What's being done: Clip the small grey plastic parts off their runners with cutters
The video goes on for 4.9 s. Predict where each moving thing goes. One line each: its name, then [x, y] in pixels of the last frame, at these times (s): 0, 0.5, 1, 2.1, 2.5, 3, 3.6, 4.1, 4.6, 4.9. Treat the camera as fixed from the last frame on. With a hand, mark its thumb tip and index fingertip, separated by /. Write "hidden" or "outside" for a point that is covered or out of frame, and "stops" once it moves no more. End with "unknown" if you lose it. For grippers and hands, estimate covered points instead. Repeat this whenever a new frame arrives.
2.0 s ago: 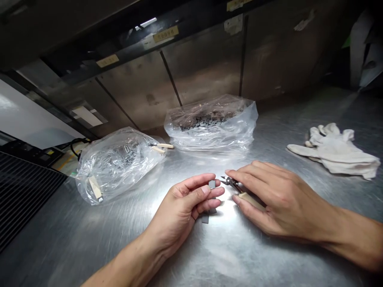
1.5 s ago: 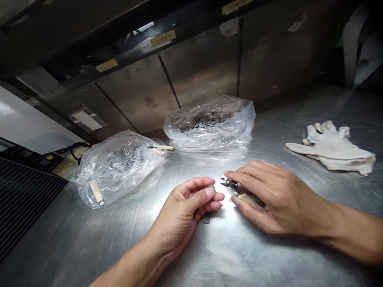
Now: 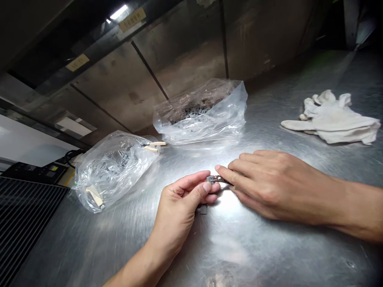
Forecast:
left hand: [213, 181]/[211, 174] [215, 183]/[209, 172] [214, 183]/[209, 173] [218, 186]/[214, 175] [220, 185]/[217, 175] [222, 185]/[219, 176] stops
right hand: [235, 185]/[226, 181] [237, 189]/[231, 186] [240, 187]/[232, 186] [238, 188]/[228, 181] [235, 189]/[228, 183] [235, 189]/[230, 186] [240, 189]/[234, 189] [244, 188]/[235, 190] [238, 192]/[231, 188] [238, 194]/[232, 190]

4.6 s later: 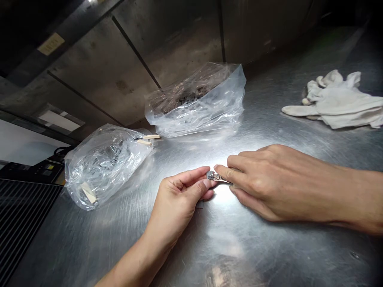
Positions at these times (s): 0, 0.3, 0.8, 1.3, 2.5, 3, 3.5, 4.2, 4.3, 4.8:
metal cutters with cream handles: [222, 179] [222, 179] [222, 180] [222, 181] [228, 175] [230, 167] [231, 169] [228, 168] [227, 170] [222, 179]
small grey plastic part: [210, 175] [211, 175] [212, 176] [211, 176] [210, 175] [181, 165] hidden hidden hidden hidden
small grey plastic part: hidden hidden hidden hidden hidden hidden [189, 179] [191, 172] [195, 174] [205, 180]
left hand: [219, 178]/[214, 169] [219, 180]/[215, 169] [220, 180]/[216, 170] [221, 181]/[216, 170] [218, 179]/[212, 168] [181, 162]/[184, 162] [191, 178]/[188, 184] [195, 171]/[198, 165] [199, 174]/[202, 168] [211, 179]/[210, 178]
right hand: [235, 184]/[228, 180] [234, 186]/[229, 183] [240, 185]/[233, 186] [241, 186]/[233, 186] [243, 180]/[237, 179] [241, 172]/[234, 168] [240, 175]/[231, 169] [235, 177]/[223, 165] [233, 178]/[222, 169] [230, 187]/[225, 182]

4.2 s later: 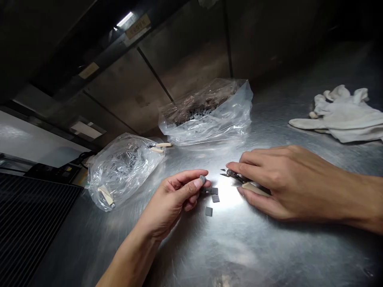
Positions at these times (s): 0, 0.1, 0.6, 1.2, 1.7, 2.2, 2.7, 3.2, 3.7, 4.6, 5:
metal cutters with cream handles: [238, 177] [236, 178] [232, 187] stops
small grey plastic part: [202, 179] [206, 181] [215, 187] stops
left hand: [207, 179]/[208, 173] [210, 181]/[212, 176] [221, 187]/[219, 185] [222, 187]/[221, 184] [223, 188]/[223, 185] stops
right hand: [244, 186]/[232, 174] [242, 187]/[232, 178] [239, 195]/[234, 190] [240, 196]/[236, 192] [241, 195]/[235, 192] [240, 195]/[233, 190] [239, 199]/[234, 191] [240, 196]/[233, 191] [242, 196]/[235, 194] stops

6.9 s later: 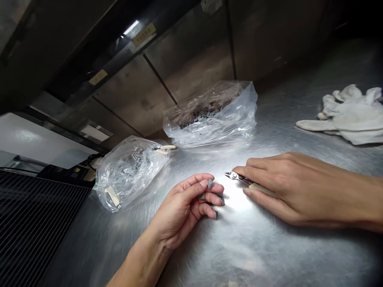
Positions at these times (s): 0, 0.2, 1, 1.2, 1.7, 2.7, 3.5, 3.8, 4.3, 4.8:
metal cutters with cream handles: [242, 179] [242, 180] [244, 182] [243, 181] [243, 182] [238, 191] stops
small grey plastic part: [210, 183] [211, 183] [211, 184] [209, 182] [209, 186] [221, 190] stops
left hand: [209, 183]/[214, 179] [209, 183]/[214, 181] [209, 181]/[215, 184] [211, 185]/[214, 184] [209, 190]/[218, 179] [225, 191]/[227, 178] [228, 191]/[227, 188] [228, 191]/[228, 188] stops
right hand: [250, 187]/[244, 185] [250, 189]/[243, 186] [249, 192]/[243, 187] [248, 193]/[245, 189] [250, 192]/[246, 188] [252, 199]/[247, 197] [252, 197]/[247, 198] [258, 196]/[247, 199] [254, 197]/[249, 201] [249, 199]/[246, 198]

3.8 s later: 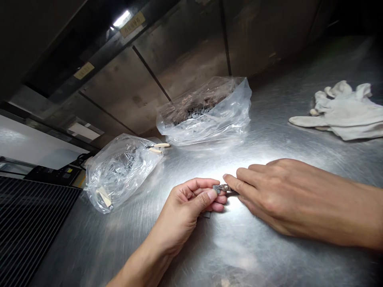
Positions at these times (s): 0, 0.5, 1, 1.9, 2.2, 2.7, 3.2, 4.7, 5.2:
metal cutters with cream handles: [229, 190] [229, 190] [230, 191] [229, 192] [227, 191] [229, 193] [226, 194] [226, 192] [236, 172]
small grey plastic part: [217, 189] [216, 188] [216, 187] [217, 189] [217, 190] [215, 187] [211, 188] [211, 191] [202, 192]
left hand: [221, 190]/[221, 186] [220, 189]/[220, 184] [222, 190]/[223, 183] [222, 192]/[223, 183] [223, 193]/[224, 185] [219, 190]/[218, 182] [214, 194]/[211, 183] [214, 195]/[212, 186] [205, 182]/[210, 177]
right hand: [251, 194]/[240, 197] [247, 195]/[242, 199] [242, 197]/[240, 196] [241, 200]/[239, 200] [245, 197]/[240, 198] [240, 198]/[236, 196] [239, 203]/[235, 201] [239, 202]/[235, 203] [242, 181]/[231, 177]

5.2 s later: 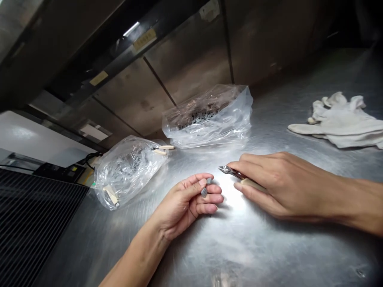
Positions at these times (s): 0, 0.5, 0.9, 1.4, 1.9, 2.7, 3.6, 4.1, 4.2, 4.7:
metal cutters with cream handles: [236, 174] [243, 177] [242, 180] [241, 181] [241, 181] [239, 182] [230, 190] [229, 189] [229, 189] [226, 189]
small grey plastic part: [204, 192] [205, 193] [207, 194] [209, 193] [207, 192] [204, 186] [208, 186] [213, 189] stops
left hand: [207, 182]/[212, 178] [209, 184]/[213, 178] [210, 183]/[213, 180] [210, 184]/[211, 178] [208, 183]/[217, 180] [201, 175]/[209, 173] [206, 182]/[209, 171] [210, 184]/[213, 175] stops
right hand: [241, 183]/[231, 178] [242, 184]/[233, 182] [241, 189]/[231, 185] [241, 191]/[232, 187] [243, 190]/[230, 184] [243, 190]/[230, 185] [236, 194]/[224, 186] [234, 193]/[227, 187] stops

